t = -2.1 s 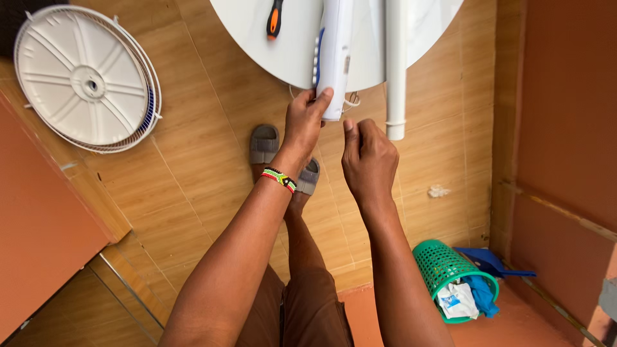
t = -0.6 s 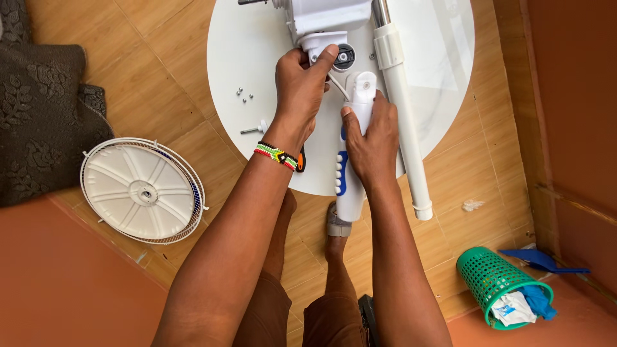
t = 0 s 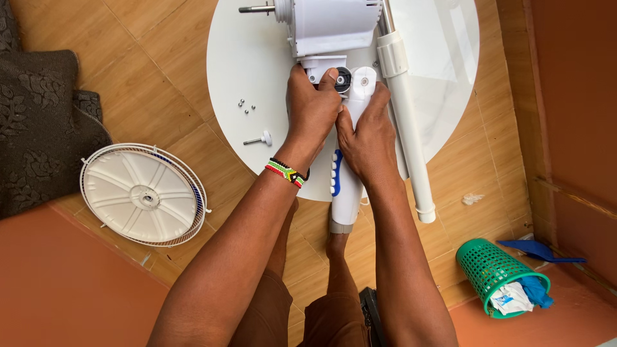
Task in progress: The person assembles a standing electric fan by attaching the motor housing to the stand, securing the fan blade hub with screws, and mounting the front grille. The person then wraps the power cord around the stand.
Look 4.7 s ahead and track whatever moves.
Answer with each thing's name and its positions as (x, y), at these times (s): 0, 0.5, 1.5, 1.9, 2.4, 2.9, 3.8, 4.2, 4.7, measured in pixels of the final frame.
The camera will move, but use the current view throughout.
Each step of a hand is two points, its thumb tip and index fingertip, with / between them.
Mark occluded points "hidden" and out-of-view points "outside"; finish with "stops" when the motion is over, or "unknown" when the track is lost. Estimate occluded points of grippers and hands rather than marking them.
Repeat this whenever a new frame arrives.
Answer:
white fan motor housing: (333, 26) (345, 29) (341, 34) (343, 37) (332, 65) (332, 65) (336, 64) (340, 60) (343, 57)
white fan control column with blue button panel: (350, 149) (344, 147) (345, 143) (346, 144) (333, 162) (333, 162) (340, 155) stops
bolt with white knob: (260, 140) (260, 140) (260, 140) (260, 140) (260, 140) (266, 138) (351, 110) (347, 108) (343, 111)
left hand: (332, 76)/(324, 75) (335, 70)/(326, 74) (320, 67)/(325, 74) (325, 71)/(325, 87) (249, 144)/(248, 138) (253, 151)/(253, 150) (309, 90)/(308, 88) (319, 83)/(328, 87) (328, 80)/(319, 84)
right hand: (342, 108)/(372, 83) (325, 111)/(365, 79) (327, 114)/(358, 79) (328, 112)/(361, 81) (321, 154)/(324, 147) (261, 155)/(264, 147) (368, 117)/(366, 119) (365, 111)/(360, 111) (351, 117)/(350, 116)

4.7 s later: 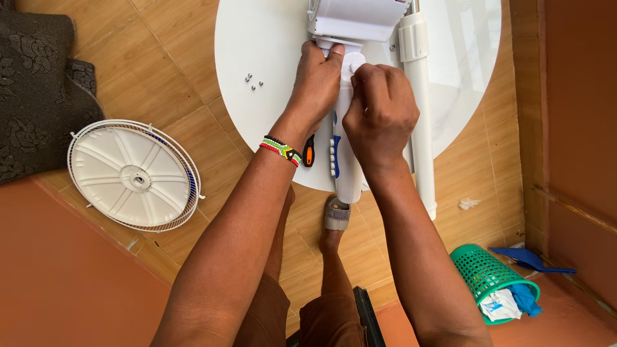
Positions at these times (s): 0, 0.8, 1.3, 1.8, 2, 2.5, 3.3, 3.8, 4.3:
white fan motor housing: (357, 16) (349, 10) (319, 31) (319, 31) (319, 31) (319, 31) (319, 31) (309, 44) (310, 47)
white fan control column with blue button panel: (347, 130) (345, 128) (317, 130) (317, 130) (317, 130) (317, 130) (331, 143) (333, 140) (336, 140)
bolt with white knob: (355, 66) (331, 79) (331, 79) (331, 79) (331, 79) (331, 79) (324, 81) (326, 75) (326, 75)
white stand pole with chrome tube: (419, 96) (419, 96) (391, 83) (396, 103) (395, 107) (396, 115) (369, 117) stops
small metal nut: (392, 47) (392, 47) (392, 47) (371, 71) (362, 81) (340, 105) hidden hidden hidden
left hand: (339, 42)/(329, 50) (331, 52)/(318, 53) (377, 80)/(372, 64) (371, 67)/(368, 51) (367, 72)/(362, 73) (337, 99)/(335, 96) (304, 93)/(306, 86) (307, 83)/(311, 67) (307, 81)/(317, 70)
right hand: (362, 78)/(361, 75) (356, 78)/(367, 57) (386, 82)/(403, 56) (389, 88)/(410, 65) (393, 89)/(413, 67) (386, 99)/(408, 70) (318, 120)/(335, 70) (319, 121)/(341, 66) (320, 120)/(347, 64)

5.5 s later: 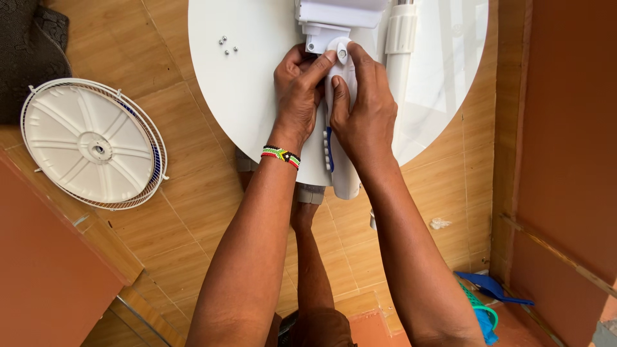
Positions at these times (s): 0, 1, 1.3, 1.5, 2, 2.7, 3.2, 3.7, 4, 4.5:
right hand: (339, 77)/(352, 44) (343, 60)/(337, 44) (336, 55)/(328, 40) (346, 50)/(341, 49) (349, 56)/(357, 82) (333, 69)/(337, 72) (354, 77)/(345, 68) (361, 74)/(353, 63) (356, 77)/(340, 59) (355, 84)/(340, 69)

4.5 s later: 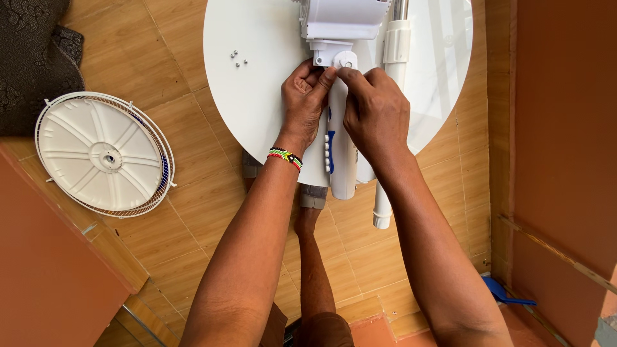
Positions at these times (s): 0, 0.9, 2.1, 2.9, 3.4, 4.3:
white fan motor housing: (344, 17) (346, 17) (359, 15) (353, 12) (347, 15) (346, 11)
left hand: (334, 68)/(332, 61) (333, 70)/(333, 60) (328, 59)/(337, 60) (332, 55)/(332, 68) (333, 57)/(330, 75) (330, 59)/(324, 71)
right hand: (358, 86)/(343, 72) (337, 56)/(356, 61) (351, 84)/(363, 65) (350, 54)/(355, 88) (353, 75)/(359, 66) (341, 72)/(357, 77)

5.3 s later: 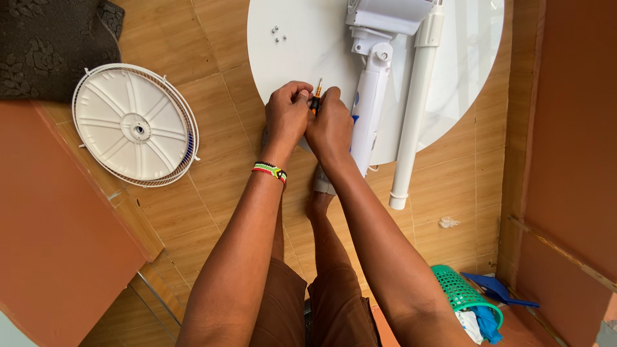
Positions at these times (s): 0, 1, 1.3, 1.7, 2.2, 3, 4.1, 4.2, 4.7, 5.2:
white fan motor housing: (388, 13) (407, 5) (417, 1) (422, 6) outside stops
white fan control column with blue button panel: (368, 108) (375, 120) (383, 129) (381, 132) (375, 120) stops
orange and black screwdriver: (315, 101) (441, 21) (432, 41) (435, 39) (374, 82) (358, 84) hidden hidden hidden hidden
left hand: (305, 92)/(311, 90) outside (403, 7)/outside (409, 12)/outside (270, 49)/(275, 35) (261, 36)/(269, 43) unknown
right hand: (307, 107)/(325, 105) (430, 38)/(433, 23) (435, 41)/(429, 33) (433, 42)/(429, 35) (363, 86)/(369, 82) (348, 87)/(357, 77) unknown

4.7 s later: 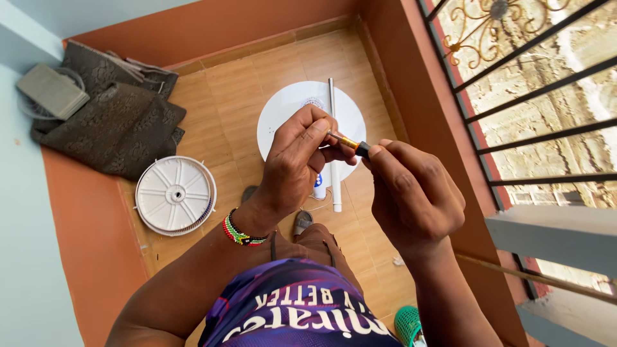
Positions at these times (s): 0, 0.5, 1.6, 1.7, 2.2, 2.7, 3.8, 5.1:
white fan motor housing: (312, 102) (312, 102) (312, 102) (312, 102) (312, 102) (331, 115) stops
orange and black screwdriver: (360, 148) (348, 156) (359, 158) (369, 159) (384, 122) (358, 131) (346, 134) (333, 120)
small silver screw: (330, 132) (327, 130) (340, 127) (347, 129) (374, 97) (349, 119) (342, 123) hidden
left hand: (319, 121)/(332, 134) (322, 113)/(327, 128) (340, 115)/(335, 128) (344, 118)/(340, 134) (327, 116)/(322, 109) (325, 123)/(333, 110) (330, 122)/(335, 119) (328, 121)/(333, 117)
right hand: (377, 146)/(375, 146) (365, 167)/(351, 148) (350, 154)/(362, 157) (364, 158)/(369, 159) (381, 131)/(393, 121) (359, 133)/(364, 134) (347, 136)/(350, 138) (333, 124)/(335, 119)

